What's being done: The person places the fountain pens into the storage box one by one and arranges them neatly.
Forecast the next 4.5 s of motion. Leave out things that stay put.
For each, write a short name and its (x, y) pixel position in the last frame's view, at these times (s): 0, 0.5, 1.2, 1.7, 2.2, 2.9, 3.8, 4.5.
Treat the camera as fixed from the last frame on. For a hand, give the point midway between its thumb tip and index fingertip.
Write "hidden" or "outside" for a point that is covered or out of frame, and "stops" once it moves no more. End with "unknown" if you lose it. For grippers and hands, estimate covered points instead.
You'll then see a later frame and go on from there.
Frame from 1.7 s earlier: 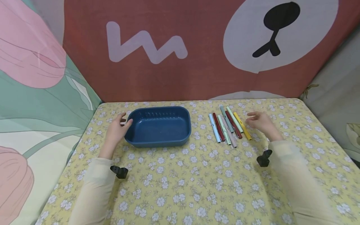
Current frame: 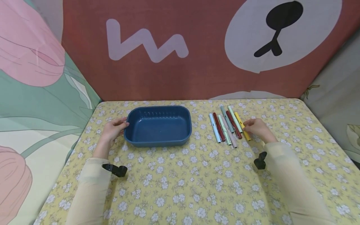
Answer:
blue plastic storage box: (158, 126) (159, 126) (160, 126) (161, 126) (162, 126) (162, 126) (166, 125) (169, 126)
yellow fountain pen: (243, 126) (243, 126) (246, 122) (243, 118) (237, 114) (226, 112) (210, 112) (190, 112)
left hand: (128, 120) (129, 119) (130, 119) (131, 119) (133, 119) (132, 120) (135, 119) (139, 119)
right hand: (245, 127) (245, 127) (249, 123) (245, 119) (238, 114) (228, 112) (212, 111) (192, 112)

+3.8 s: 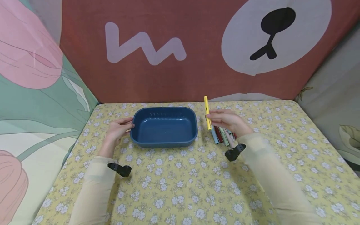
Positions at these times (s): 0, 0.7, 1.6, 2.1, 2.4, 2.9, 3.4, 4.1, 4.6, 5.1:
blue plastic storage box: (164, 127) (168, 128) (171, 128) (173, 129) (175, 130) stops
yellow fountain pen: (208, 113) (188, 114) (174, 118) (169, 121) (166, 123) (161, 127) (158, 130) (158, 132) stops
left hand: (134, 120) (137, 121) (141, 121) (143, 122) (145, 122) stops
right hand: (210, 113) (190, 114) (174, 118) (169, 121) (166, 123) (160, 129) (158, 131) (157, 135) stops

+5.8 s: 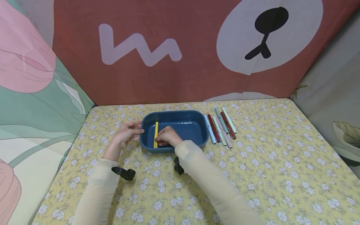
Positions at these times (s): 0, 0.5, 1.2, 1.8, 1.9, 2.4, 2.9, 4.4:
right hand: (157, 140) (159, 139) (172, 125) (205, 109) (210, 108) (227, 110) (233, 116) (235, 121)

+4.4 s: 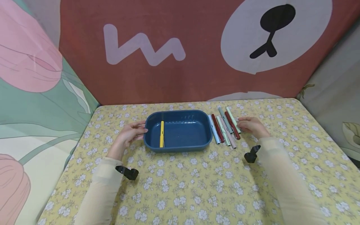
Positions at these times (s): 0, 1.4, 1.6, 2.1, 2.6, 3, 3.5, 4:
pale green fountain pen: (233, 120) (234, 119) (234, 119) (235, 119) (235, 116) (233, 114) (227, 110) (218, 107)
right hand: (239, 121) (237, 124) (238, 124) (239, 123) (238, 119) (235, 117) (228, 113) (219, 109)

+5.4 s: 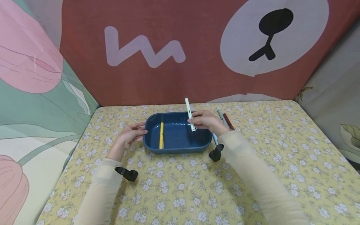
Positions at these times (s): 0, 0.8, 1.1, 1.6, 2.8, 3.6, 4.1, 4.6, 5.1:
pale green fountain pen: (190, 114) (180, 122) (177, 125) (174, 127) (170, 132) (169, 134) (168, 134) stops
right hand: (191, 117) (180, 125) (177, 128) (174, 132) (170, 137) (168, 140) (168, 141) (168, 142) (170, 139)

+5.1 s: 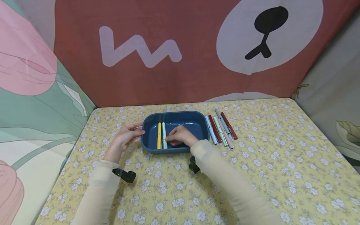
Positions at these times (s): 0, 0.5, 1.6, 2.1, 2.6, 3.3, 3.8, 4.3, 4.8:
right hand: (168, 139) (177, 126) (229, 116) (233, 122) (233, 125) (232, 128) (231, 129) (232, 129) (234, 124)

